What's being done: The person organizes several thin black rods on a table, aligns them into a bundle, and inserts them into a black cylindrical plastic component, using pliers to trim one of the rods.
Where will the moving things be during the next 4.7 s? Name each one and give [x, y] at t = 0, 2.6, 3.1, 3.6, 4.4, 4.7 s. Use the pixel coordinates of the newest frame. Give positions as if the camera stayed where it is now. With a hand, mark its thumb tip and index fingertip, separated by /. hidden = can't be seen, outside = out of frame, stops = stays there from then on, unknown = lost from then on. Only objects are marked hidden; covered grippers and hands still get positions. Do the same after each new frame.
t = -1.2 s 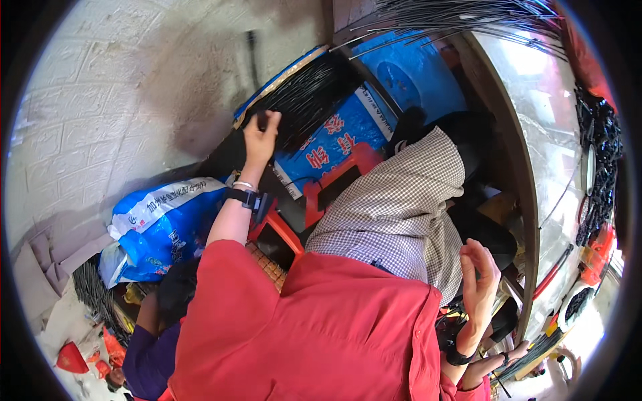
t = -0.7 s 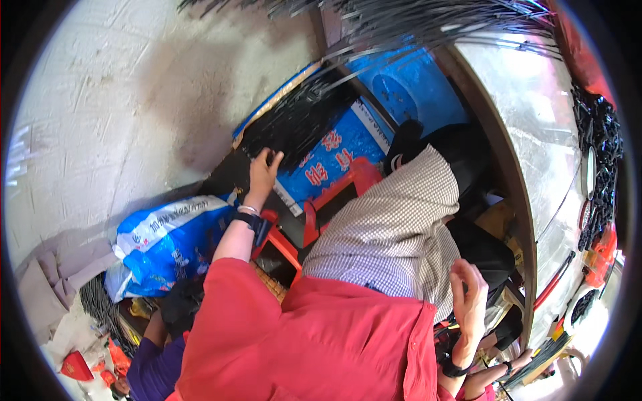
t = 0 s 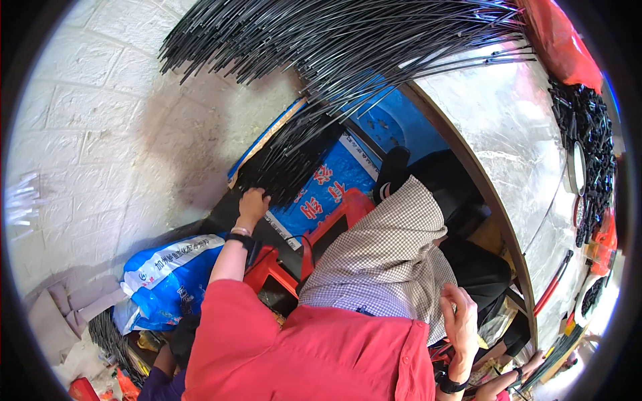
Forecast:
bundle of thin black rods: [466, 62] [466, 62] [466, 62] [466, 62] [469, 79] [462, 89]

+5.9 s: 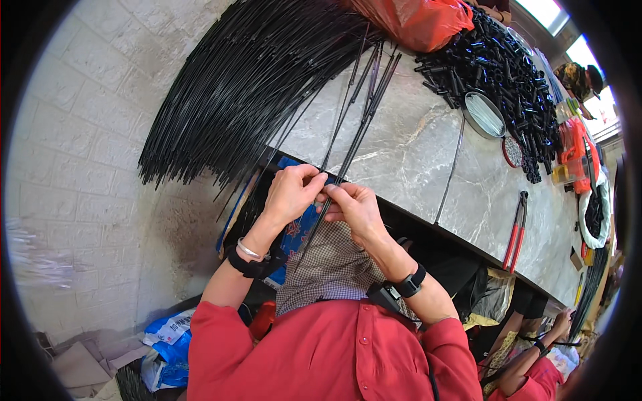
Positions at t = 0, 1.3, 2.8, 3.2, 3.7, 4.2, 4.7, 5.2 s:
bundle of thin black rods: [349, 152] [376, 144] [378, 152] [378, 154] stops
left hand: [326, 176]/[322, 180] [273, 96]/[265, 87] [298, 113]/[294, 111] [317, 117]/[303, 116] [321, 130]/[302, 124] [291, 94]/[284, 92] [296, 100]/[289, 97] [309, 118]/[299, 119]
right hand: [329, 185]/[322, 194] [356, 189]/[352, 196] [363, 192]/[357, 194] stops

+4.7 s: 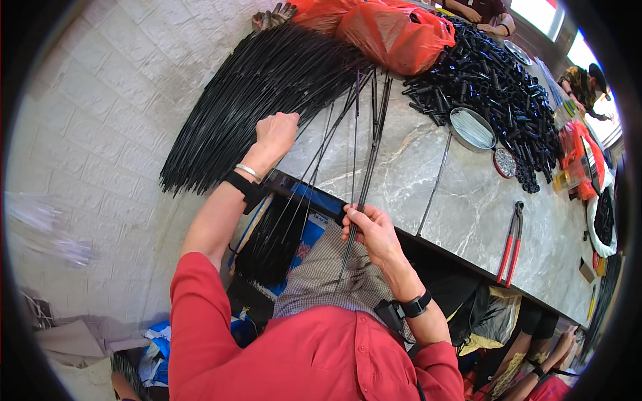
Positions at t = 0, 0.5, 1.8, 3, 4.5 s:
bundle of thin black rods: [365, 175] [363, 176] [353, 157] [483, 153] [424, 150]
left hand: [295, 126]/[288, 124] [304, 142]/[297, 143] [323, 94]/[322, 72] [380, 72]/[374, 67] [430, 141]/[451, 159]
right hand: [349, 210]/[344, 211] [349, 207]/[344, 210] [340, 195]/[330, 196] [472, 221]/[453, 209] [500, 247]/[492, 230]

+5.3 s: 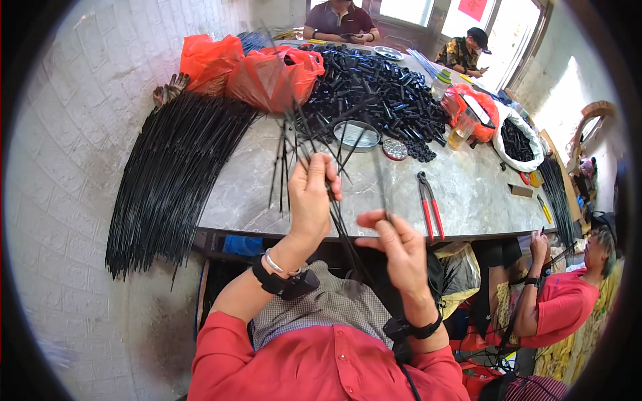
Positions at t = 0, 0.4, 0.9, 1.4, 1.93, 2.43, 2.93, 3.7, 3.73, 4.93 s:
bundle of thin black rods: [321, 175] [314, 170] [332, 165] [348, 165] [344, 230] [356, 232] [346, 212] [376, 206] [375, 207] [367, 207]
left hand: [318, 155]/[329, 161] [323, 160]/[341, 164] [345, 166]/[353, 166] [358, 157]/[370, 169] [355, 283]/[359, 297] [326, 250]/[314, 195] [370, 208]/[373, 195] [360, 242]/[369, 229] [359, 244]/[369, 229] [360, 230]/[377, 211]
right hand: [384, 220]/[371, 213] [406, 212]/[396, 203] [350, 231]/[337, 224] [354, 231]/[342, 231] [345, 315]/[328, 317] [364, 296]/[350, 296] [369, 287]/[354, 280] [398, 275]/[384, 277] [397, 274]/[383, 277] [390, 280]/[374, 280]

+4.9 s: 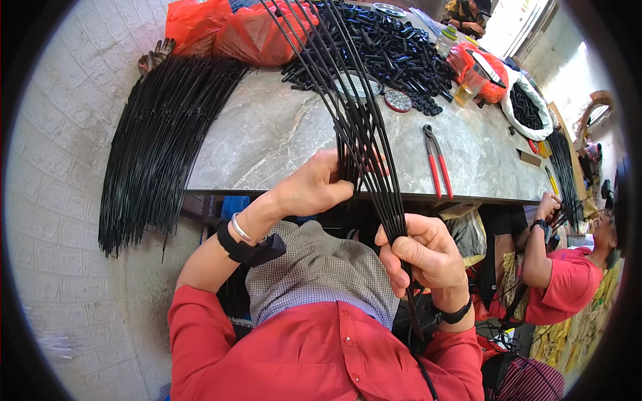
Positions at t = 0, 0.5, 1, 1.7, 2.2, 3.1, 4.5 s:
bundle of thin black rods: [369, 155] [332, 135] [308, 182] [301, 183] [312, 188] [316, 192] [313, 185]
left hand: [362, 183]/[381, 161] [314, 108]/[335, 99] [321, 219]/[332, 178] [318, 212]/[329, 203] [320, 214]/[338, 207] [317, 213]/[337, 200] [314, 209]/[323, 199]
right hand: [397, 241]/[378, 240] [345, 215]/[337, 217] [323, 223]/[318, 221] [315, 215]/[310, 216] [348, 160]/[352, 157] [306, 146]/[313, 143] [304, 148]/[310, 147]

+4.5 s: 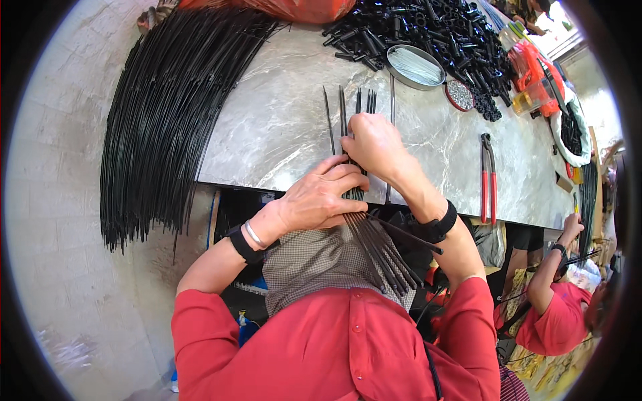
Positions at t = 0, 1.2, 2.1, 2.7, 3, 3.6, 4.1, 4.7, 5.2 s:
bundle of thin black rods: [355, 185] [357, 182] [354, 182] [348, 174] [349, 168] [350, 168] [351, 171] stops
left hand: [354, 216]/[366, 207] [350, 215]/[365, 209] [358, 219]/[360, 207] [357, 218]/[362, 206] [355, 214]/[368, 205] [347, 214]/[383, 210] [351, 215]/[385, 211] [343, 217]/[371, 214] [341, 218]/[382, 213]
right hand: [347, 136]/[355, 135] [364, 111]/[373, 113] [361, 110]/[366, 102] [328, 125]/[355, 108] [340, 122]/[360, 109] [364, 148]/[354, 120] [357, 161]/[341, 133] [367, 164]/[345, 137] [401, 81]/[395, 73]

